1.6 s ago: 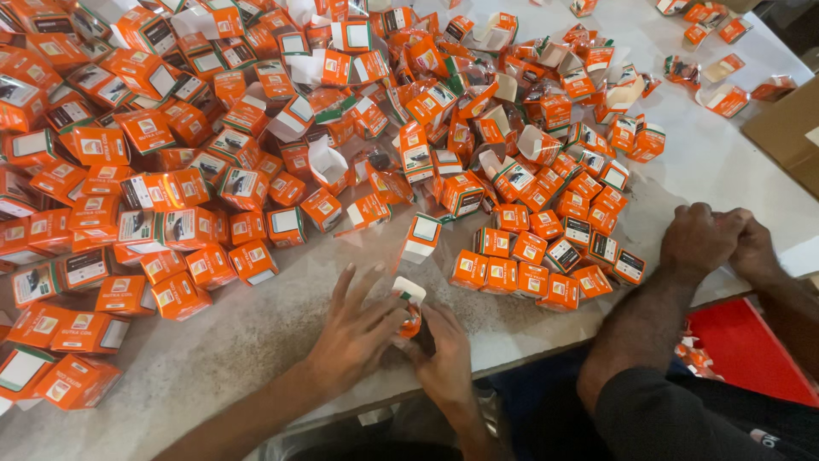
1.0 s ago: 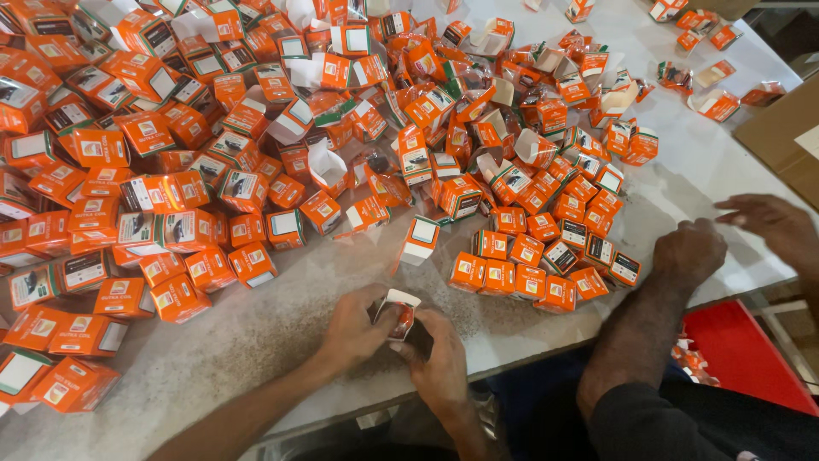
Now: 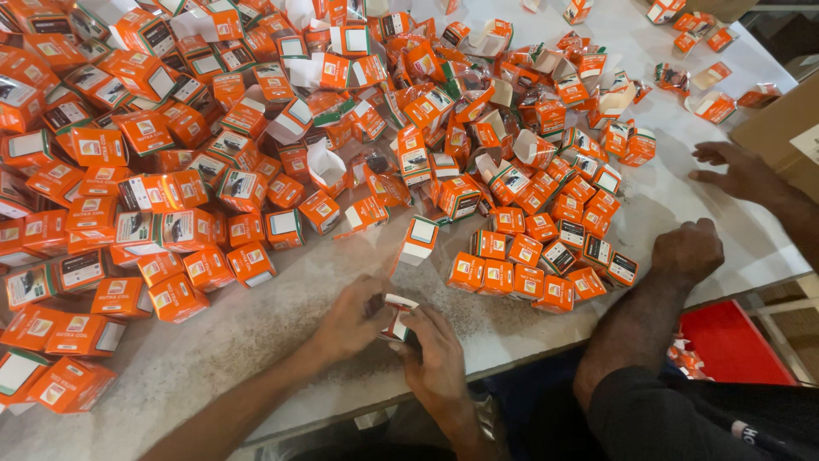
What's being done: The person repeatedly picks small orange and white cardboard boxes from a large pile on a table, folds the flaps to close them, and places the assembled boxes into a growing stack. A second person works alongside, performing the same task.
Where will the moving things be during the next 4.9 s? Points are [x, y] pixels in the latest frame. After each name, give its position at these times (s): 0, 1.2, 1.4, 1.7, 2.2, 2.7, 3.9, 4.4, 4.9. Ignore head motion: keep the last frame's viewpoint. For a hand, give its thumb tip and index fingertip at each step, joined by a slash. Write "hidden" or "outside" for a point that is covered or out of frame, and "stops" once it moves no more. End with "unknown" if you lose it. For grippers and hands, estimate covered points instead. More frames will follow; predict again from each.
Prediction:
orange and white carton: [398, 320] [409, 332] [413, 332] [411, 333] [410, 334] hidden hidden hidden hidden
orange and white carton: hidden hidden hidden hidden hidden hidden [395, 325] [405, 305] [400, 317]
orange and white carton: [363, 214] [363, 214] [363, 214] [363, 214] [363, 214] [363, 214] [394, 185] [389, 196] [389, 196]
orange and green plastic packet: hidden hidden hidden hidden hidden hidden [385, 227] [400, 326] [389, 317]
left hand: [391, 311]/[398, 298] [386, 351]/[395, 333] [393, 352]/[395, 329] [387, 351]/[396, 331] [380, 359]/[400, 338] [330, 241]/[325, 200] [383, 240]/[390, 212] [387, 348]/[403, 327] [393, 344]/[396, 332]
right hand: [395, 344]/[406, 315] [400, 344]/[420, 316] [402, 344]/[419, 315] [400, 342]/[416, 312] [403, 346]/[417, 316] [383, 348]/[420, 297] [386, 351]/[411, 311] [396, 347]/[405, 316] [385, 350]/[405, 316]

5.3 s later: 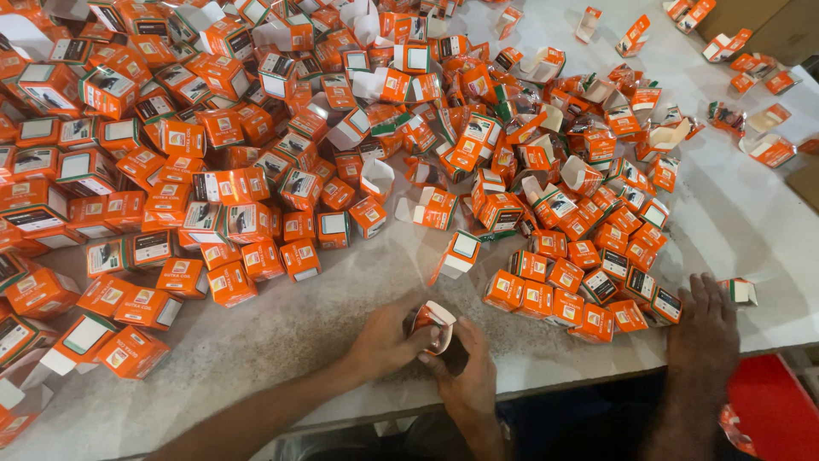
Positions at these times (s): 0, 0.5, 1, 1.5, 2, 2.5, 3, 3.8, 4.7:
orange and white carton: [435, 329] [431, 326] [436, 340] [441, 336] [427, 328] [288, 158] stops
orange and white carton: [376, 178] [376, 178] [376, 178] [376, 178] [376, 178] [410, 239] [451, 314] [429, 335] [438, 321]
orange and green plastic packet: [424, 172] [424, 172] [424, 172] [424, 172] [424, 172] [424, 172] [424, 172] [419, 187] [439, 332]
left hand: [432, 332]/[431, 307] [420, 317]/[437, 315] [430, 332]/[443, 312] [425, 348]/[432, 337] [413, 348]/[429, 326] [407, 203]/[400, 178] [443, 334]/[452, 320] [416, 194]/[419, 172] [422, 353]/[436, 328]
right hand: [422, 357]/[463, 321] [426, 354]/[437, 322] [430, 353]/[441, 335] [425, 351]/[456, 336] [426, 353]/[466, 313] [422, 355]/[469, 309] [430, 359]/[479, 309] [424, 356]/[445, 315] [429, 356]/[447, 321]

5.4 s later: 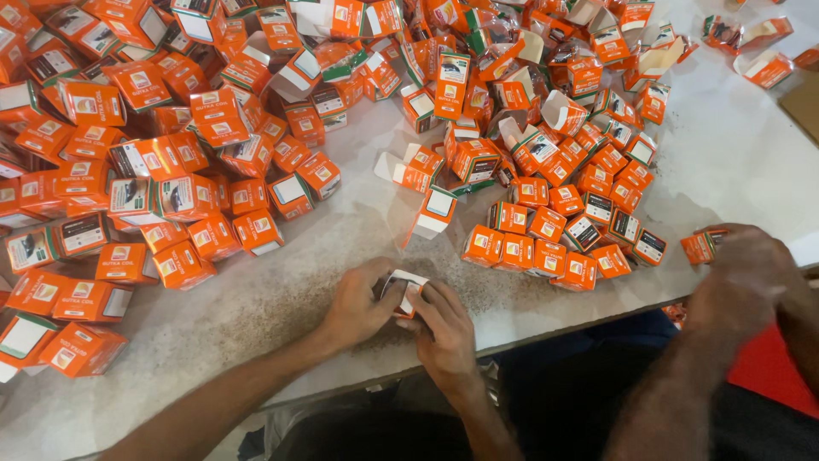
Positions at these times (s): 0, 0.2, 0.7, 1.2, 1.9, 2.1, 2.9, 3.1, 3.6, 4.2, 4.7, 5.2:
orange and white carton: [436, 211] [436, 211] [436, 211] [436, 211] [436, 211] [440, 236] [414, 293] [415, 291] [415, 301] [419, 298] [412, 293] [410, 292]
orange and green plastic packet: [342, 67] [342, 67] [342, 67] [342, 67] [342, 67] [342, 67] [372, 67] [381, 67] [396, 308] [412, 294] [410, 296] [404, 297]
left hand: [402, 288]/[401, 278] [383, 295]/[400, 286] [397, 318]/[413, 294] [382, 325]/[403, 312] [400, 246]/[398, 210] [428, 255]/[437, 223] [361, 75]/[364, 52] [394, 93]/[375, 55] [396, 330]/[378, 321] [400, 317]/[419, 293] [416, 295]/[412, 273] [385, 297]/[409, 288]
right hand: [411, 320]/[411, 289] [404, 320]/[410, 292] [404, 321]/[421, 297] [406, 319]/[435, 301] [408, 309]/[446, 269] [424, 307]/[476, 276] [406, 313]/[431, 270] [413, 315]/[431, 270] [412, 328]/[419, 284] [400, 328]/[419, 288] [400, 324]/[433, 282] [401, 318]/[415, 287]

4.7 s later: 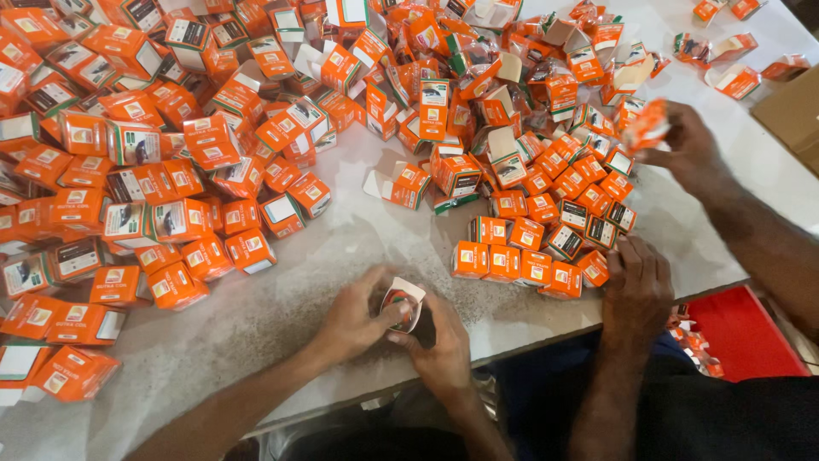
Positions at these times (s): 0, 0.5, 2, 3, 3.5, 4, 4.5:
orange and white carton: [406, 184] [406, 184] [406, 184] [404, 185] [426, 300] [409, 303] [416, 315]
orange and green plastic packet: [456, 202] [456, 202] [456, 202] [456, 202] [459, 199] [414, 241] [410, 312]
left hand: [405, 307]/[402, 286] [375, 310]/[398, 301] [390, 335]/[384, 331] [406, 209]/[404, 176] [412, 235]/[451, 205] [397, 246]/[412, 224] [396, 343]/[402, 332]
right hand: [392, 337]/[422, 295] [391, 331]/[404, 300] [394, 332]/[430, 278] [406, 322]/[446, 274] [413, 321]/[441, 284] [399, 328]/[418, 282] [406, 332]/[409, 294]

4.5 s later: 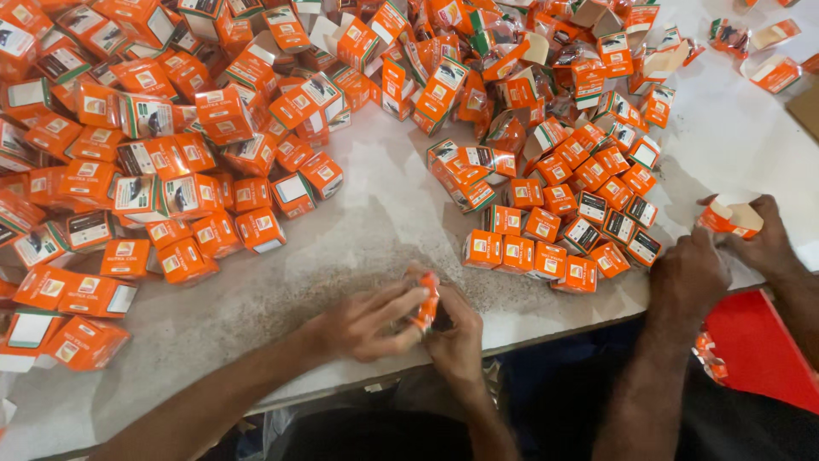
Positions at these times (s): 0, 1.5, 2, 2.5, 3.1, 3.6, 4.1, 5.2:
orange and white carton: [429, 305] [410, 289] [421, 299] [419, 299] [280, 177] [150, 62] stops
orange and white carton: [305, 100] [305, 100] [305, 100] [305, 100] [305, 100] [437, 267] [418, 293] [424, 282]
orange and green plastic packet: [424, 302] [405, 292] hidden hidden hidden hidden hidden hidden
left hand: [407, 331]/[414, 321] [395, 297]/[417, 285] [406, 293]/[425, 275] [409, 322]/[411, 302] [285, 175]/[282, 141] [429, 267]/[415, 256] [521, 139]/[523, 135] [396, 318]/[414, 307]
right hand: [416, 320]/[422, 282] [416, 316]/[422, 284] [416, 315]/[420, 289] [415, 313]/[444, 282] [395, 318]/[440, 269] [410, 309]/[467, 273] [405, 314]/[436, 273] [414, 321]/[427, 289]

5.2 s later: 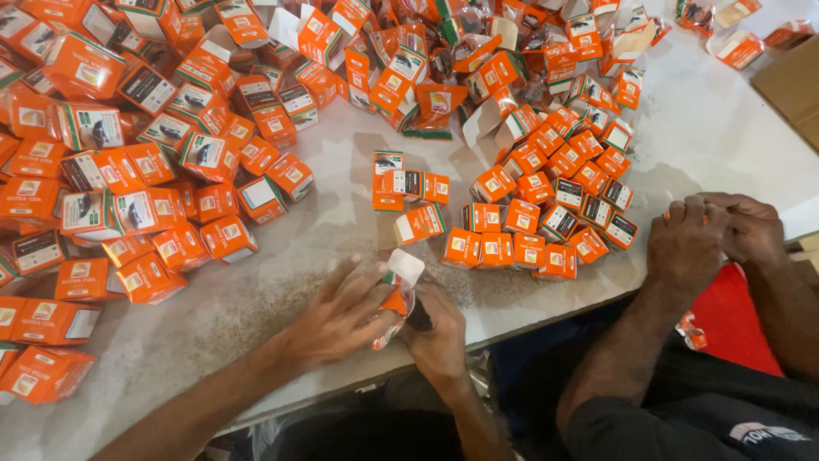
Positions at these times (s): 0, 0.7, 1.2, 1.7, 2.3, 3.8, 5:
orange and white carton: [402, 282] [396, 294] [390, 286] [391, 287] [392, 297] hidden hidden
orange and white carton: [420, 224] [420, 224] [420, 224] [420, 224] [420, 224] [414, 303] [409, 306]
orange and green plastic packet: [390, 307] [390, 296] [389, 287] [383, 290] hidden hidden hidden
orange and green plastic packet: [434, 110] [434, 110] [434, 110] [434, 110] [434, 110] [434, 110] [401, 308]
left hand: [375, 321]/[393, 309] [401, 317]/[402, 298] [390, 296]/[382, 270] [370, 288]/[386, 282] [385, 317]/[397, 294] [407, 292]/[430, 276] [385, 321]/[392, 313]

